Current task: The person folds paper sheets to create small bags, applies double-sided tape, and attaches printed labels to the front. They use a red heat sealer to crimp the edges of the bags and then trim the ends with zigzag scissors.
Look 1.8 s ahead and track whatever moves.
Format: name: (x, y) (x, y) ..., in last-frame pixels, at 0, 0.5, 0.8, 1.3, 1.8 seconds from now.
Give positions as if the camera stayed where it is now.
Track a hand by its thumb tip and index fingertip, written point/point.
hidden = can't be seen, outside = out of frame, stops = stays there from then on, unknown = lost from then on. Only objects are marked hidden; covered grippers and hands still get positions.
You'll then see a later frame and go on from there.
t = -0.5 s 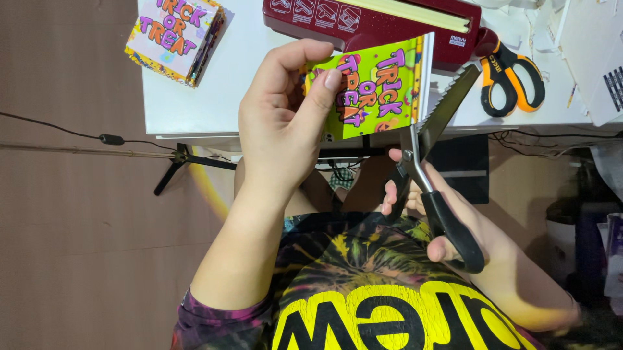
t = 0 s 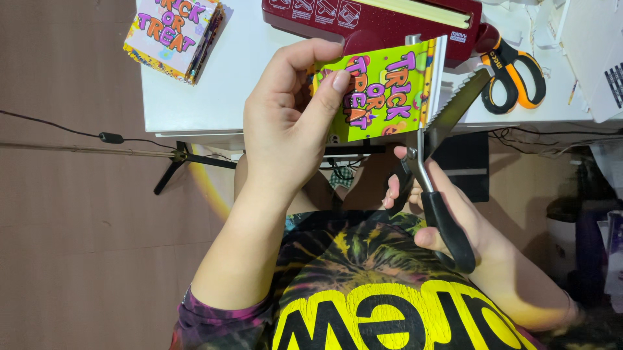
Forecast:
green trick-or-treat bag: (382, 90) (394, 92) (399, 93) (400, 95) (407, 90)
black-handled zigzag scissors: (422, 169) (427, 166) (430, 162) (432, 158) (452, 136)
left hand: (340, 77)/(335, 51) (354, 78)/(349, 52) (360, 78)/(354, 53) (364, 78)/(360, 53) (372, 73)/(367, 48)
right hand: (418, 238)/(395, 151) (403, 221)/(403, 153) (401, 215)/(406, 156) (400, 215)/(411, 158) (414, 199)/(427, 149)

